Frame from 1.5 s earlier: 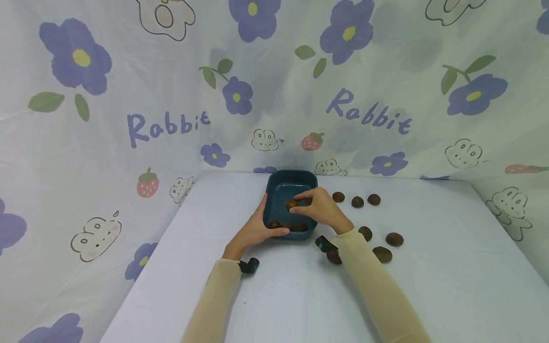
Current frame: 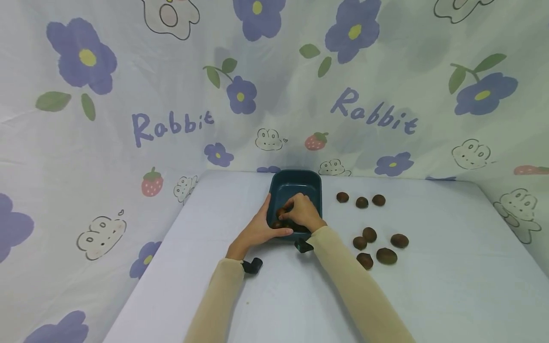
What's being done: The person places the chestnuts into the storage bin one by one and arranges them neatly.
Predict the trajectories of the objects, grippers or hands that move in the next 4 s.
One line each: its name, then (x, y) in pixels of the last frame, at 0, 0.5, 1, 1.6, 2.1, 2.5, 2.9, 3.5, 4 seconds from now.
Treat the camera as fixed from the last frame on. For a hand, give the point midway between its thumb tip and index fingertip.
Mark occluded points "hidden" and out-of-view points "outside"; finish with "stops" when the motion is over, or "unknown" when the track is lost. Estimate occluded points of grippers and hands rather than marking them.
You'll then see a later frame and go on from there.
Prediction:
right hand: (272, 214) (269, 215) (278, 199) (345, 199) (389, 215) (394, 236) (394, 243) (393, 244) (392, 235)

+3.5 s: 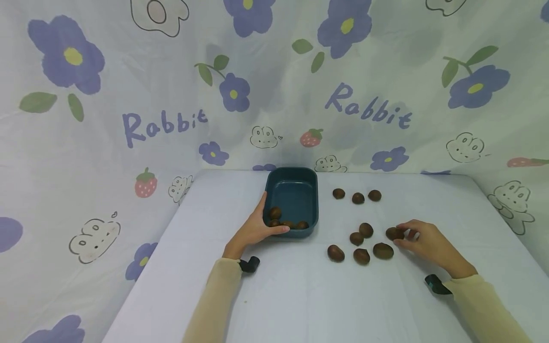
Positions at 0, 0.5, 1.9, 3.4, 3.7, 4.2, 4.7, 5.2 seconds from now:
brown chestnut: (395, 233) (394, 226) (337, 204) (296, 209) (295, 211) (292, 214) stops
right hand: (389, 239) (388, 231) (331, 207) (289, 211) (287, 212) (285, 215) (283, 211) (317, 192)

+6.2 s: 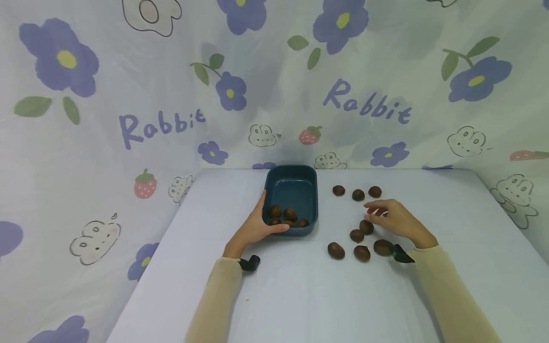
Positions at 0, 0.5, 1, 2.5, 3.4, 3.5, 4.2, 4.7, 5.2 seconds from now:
brown chestnut: (366, 227) (366, 226) (366, 226) (356, 209) (343, 200) (339, 199) (318, 198) (307, 201) (303, 204)
right hand: (358, 214) (356, 226) (357, 228) (350, 212) (336, 203) (333, 202) (312, 202) (300, 204) (295, 207)

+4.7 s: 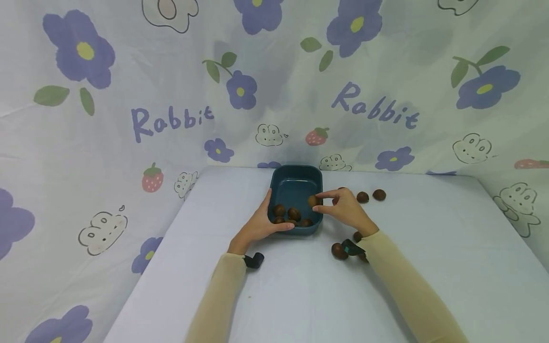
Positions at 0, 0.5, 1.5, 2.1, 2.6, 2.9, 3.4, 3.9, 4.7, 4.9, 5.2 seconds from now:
brown chestnut: (314, 201) (309, 204) (307, 208) (308, 210) (307, 211) (306, 213) stops
right hand: (306, 204) (301, 207) (298, 211) (297, 214) (297, 216) (295, 217) (304, 200) (359, 194) (386, 241) (386, 246) (382, 250)

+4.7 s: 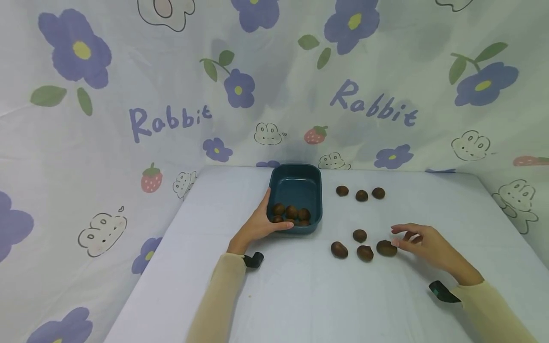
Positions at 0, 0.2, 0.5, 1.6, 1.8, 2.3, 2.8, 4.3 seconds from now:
large oval brown chestnut: (387, 249) (386, 249) (386, 249) (383, 226) (374, 218) (353, 201) (332, 193) (304, 202)
right hand: (385, 238) (385, 244) (381, 248) (379, 230) (371, 220) (347, 202) (327, 193) (297, 202)

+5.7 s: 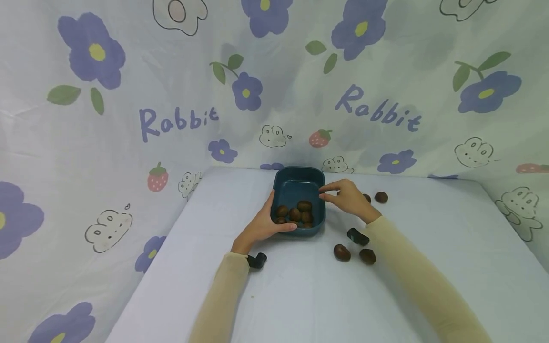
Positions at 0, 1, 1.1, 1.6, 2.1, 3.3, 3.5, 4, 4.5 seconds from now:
brown chestnut: (367, 256) (367, 256) (367, 256) (367, 256) (367, 256) (370, 248) (368, 242) (361, 222) (345, 203)
right hand: (311, 195) (368, 228) (369, 232) (366, 254) (360, 260) (363, 251) (363, 245) (354, 224) (337, 204)

